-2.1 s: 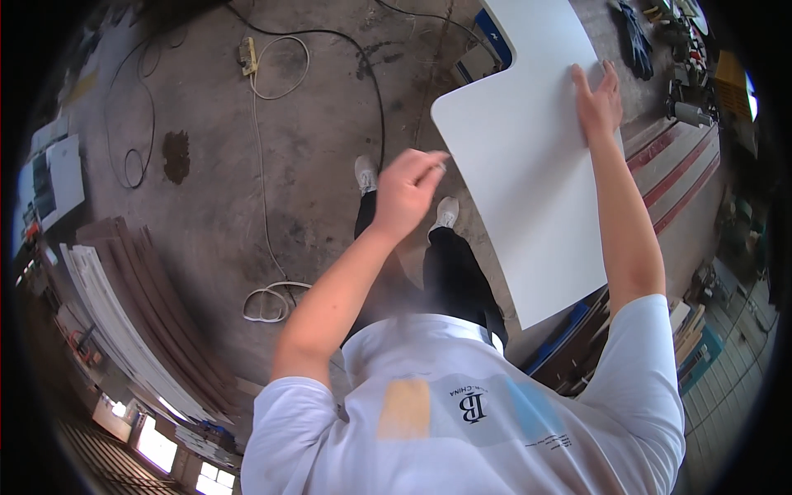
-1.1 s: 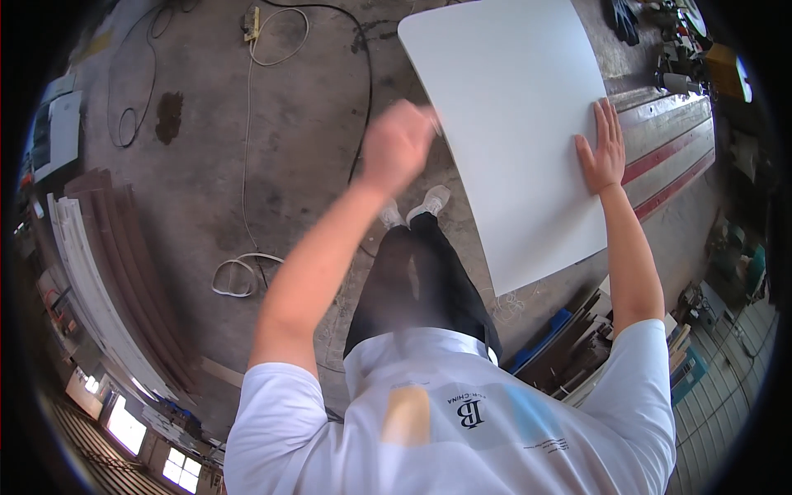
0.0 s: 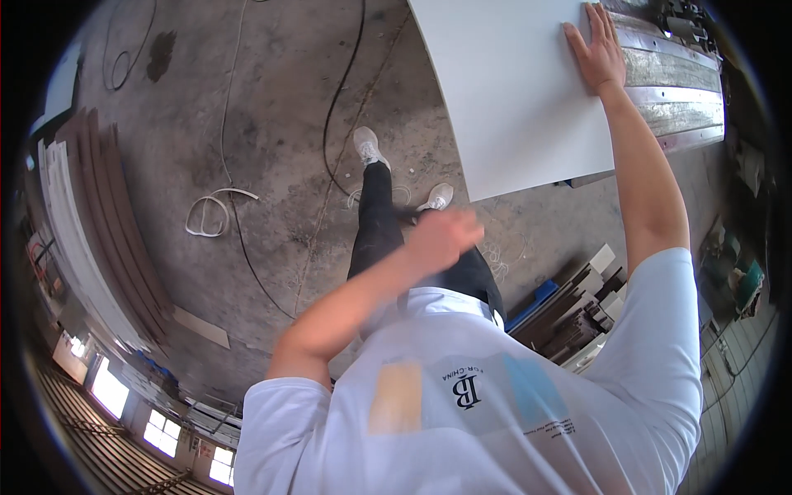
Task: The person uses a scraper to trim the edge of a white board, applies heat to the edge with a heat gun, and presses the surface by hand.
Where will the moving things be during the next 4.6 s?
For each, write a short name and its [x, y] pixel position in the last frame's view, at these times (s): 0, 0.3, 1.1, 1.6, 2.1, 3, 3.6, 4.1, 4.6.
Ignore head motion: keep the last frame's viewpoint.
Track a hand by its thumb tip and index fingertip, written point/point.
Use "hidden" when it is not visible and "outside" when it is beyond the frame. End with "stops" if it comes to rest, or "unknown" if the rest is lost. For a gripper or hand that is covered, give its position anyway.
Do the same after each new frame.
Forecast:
black-handled scraper knife: [474, 218] [411, 80] [440, 51] [449, 221] [453, 159] [333, 80] outside outside hidden
left hand: [465, 237]/[478, 234] [404, 86]/[410, 76] [425, 55]/[442, 52] [448, 223]/[449, 217] [479, 164]/[453, 167] [341, 28]/[340, 37] outside outside unknown
right hand: [575, 28]/[597, 7] [572, 36]/[596, 12] [573, 35]/[595, 10] [572, 32]/[594, 9] [573, 42]/[595, 17] [575, 71]/[594, 40] outside outside [414, 40]/[456, 20]

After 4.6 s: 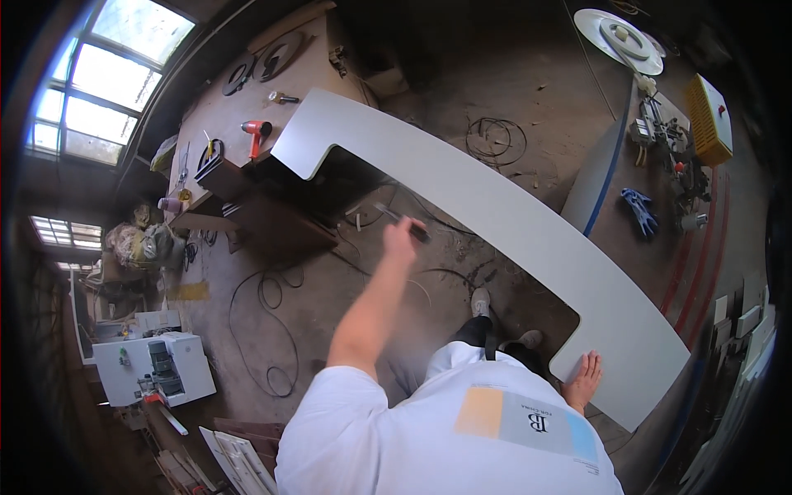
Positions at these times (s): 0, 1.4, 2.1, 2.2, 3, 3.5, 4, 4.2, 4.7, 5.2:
white U-shaped board: [489, 204] [538, 228] [498, 284] [501, 294] [558, 302] [579, 287] [624, 356] [660, 412] [520, 271] [500, 242]
left hand: [407, 216]/[411, 220] [464, 161]/[478, 163] [448, 195]/[479, 198] [451, 210]/[483, 215] [574, 294]/[580, 304] [565, 361]/[584, 362] [522, 417]/[560, 392] [490, 380]/[504, 362] [499, 264]/[476, 215] [469, 167]/[451, 152]
right hand: [570, 374]/[586, 354] [669, 323]/[684, 316] [658, 388]/[660, 402] [645, 411]/[643, 424] outside outside [557, 466]/[570, 456] [576, 473]/[601, 449] [618, 474]/[645, 435] [557, 290]/[547, 269]

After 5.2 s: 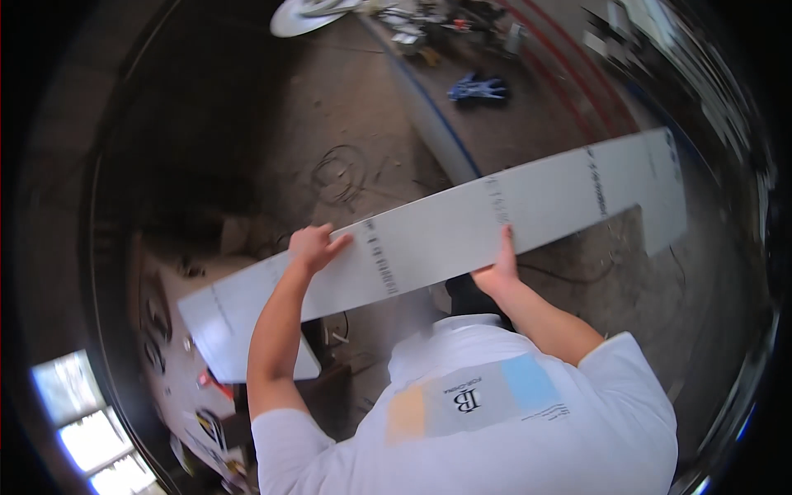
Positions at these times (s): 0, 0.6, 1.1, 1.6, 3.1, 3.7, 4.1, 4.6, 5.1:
white U-shaped board: [433, 238] [457, 201] [455, 204] [404, 214] [272, 275] stops
orange heat gun: [213, 382] [213, 382] [213, 382] [213, 382] [210, 389] [315, 322] [329, 323] [334, 319] [323, 317]
left hand: [351, 237]/[327, 244] [324, 222]/[309, 227] [362, 235]/[339, 221] [410, 290]/[408, 288] [233, 381]/[227, 384] [357, 345]/[333, 339] [365, 344]/[347, 333] [372, 342]/[354, 332] [380, 343]/[354, 331]
right hand: [510, 223]/[484, 217] [464, 218]/[447, 218] [456, 231]/[448, 233] [473, 222]/[469, 229] [364, 294]/[371, 297] [333, 331]/[332, 313] [355, 336]/[345, 316] [359, 331]/[355, 312] [332, 315]/[343, 306]

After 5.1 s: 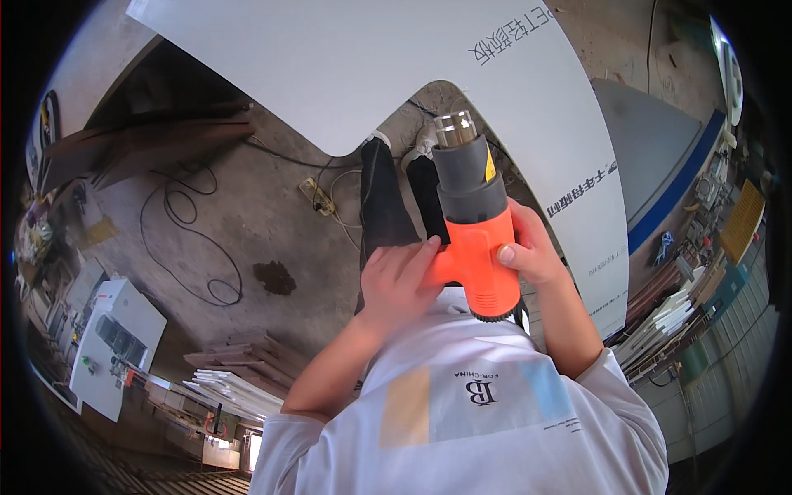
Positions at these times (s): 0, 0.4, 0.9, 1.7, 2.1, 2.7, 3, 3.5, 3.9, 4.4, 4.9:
orange heat gun: [476, 225] [478, 211] [472, 207] [472, 213] [471, 212] [371, 209] [274, 202] [261, 190] [130, 72] [117, 21] [103, 23]
left hand: [436, 274]/[436, 239] [447, 278]/[438, 228] [442, 277]/[433, 226] [441, 280]/[431, 230] [440, 279]/[430, 229] [395, 271]/[365, 232] [322, 248]/[272, 225] [312, 242]/[262, 220] [182, 100]/[154, 97] [104, 45]/[85, 61] [434, 96]/[392, 37]
right hand: [500, 252]/[471, 206] [508, 215]/[473, 188] [502, 214]/[470, 185] [554, 135]/[528, 136] [553, 116]/[528, 117] [456, 73]/[450, 26] [442, 79]/[431, 26] [440, 82]/[427, 28] [462, 97]/[447, 43] [451, 100]/[437, 47] [562, 58]/[571, 63]

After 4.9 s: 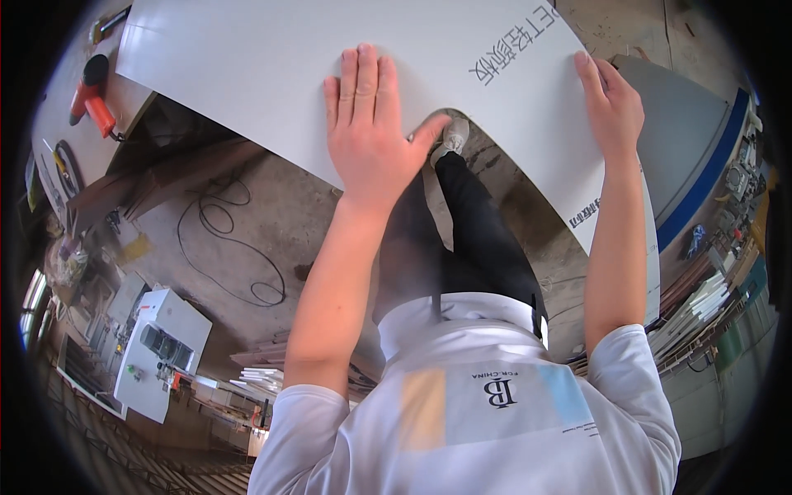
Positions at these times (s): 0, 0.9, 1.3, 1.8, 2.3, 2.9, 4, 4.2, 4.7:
left hand: [442, 115]/[387, 60] [439, 100]/[399, 61] [432, 105]/[403, 68] [427, 116]/[410, 83] [449, 145]/[441, 93] [529, 224]/[544, 206] [425, 124]/[382, 67] [442, 82]/[435, 16] [432, 91]/[426, 19]
right hand: [576, 55]/[588, 57] [571, 53]/[578, 56] [572, 53]/[581, 57] [573, 51]/[581, 60] [572, 52]/[581, 56] [567, 53]/[581, 57] [504, 83]/[515, 50] [591, 60]/[593, 72] [576, 59]/[577, 87]

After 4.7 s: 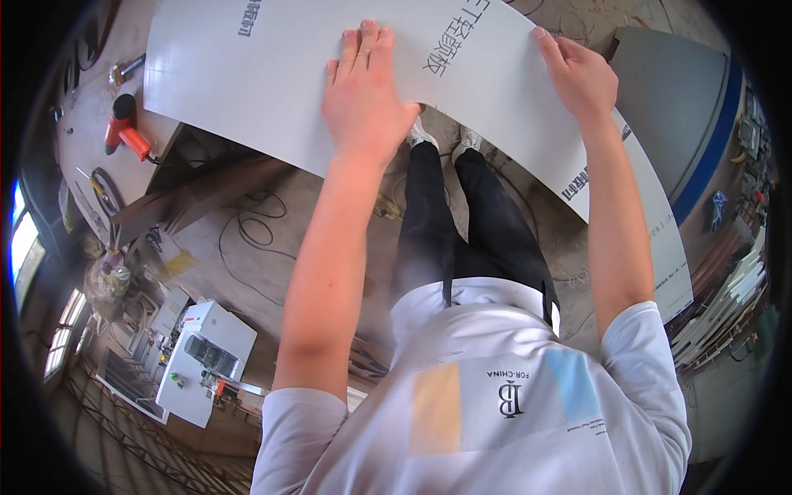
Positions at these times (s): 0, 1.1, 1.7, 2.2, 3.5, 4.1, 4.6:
white U-shaped board: [501, 87] [501, 87] [501, 87] [501, 87] [615, 183] [643, 232] [639, 363]
left hand: [410, 93]/[387, 32] [399, 113]/[397, 68] [419, 140]/[410, 99] [412, 148]/[406, 105] [446, 54]/[460, 56] [498, 77]/[523, 69] [724, 307]/[716, 308]
right hand: [536, 33]/[552, 61] [534, 33]/[551, 57] [539, 29]/[556, 52] [539, 30]/[557, 52] [621, 256]/[607, 245] [639, 281]/[638, 258] [608, 367]/[623, 364]

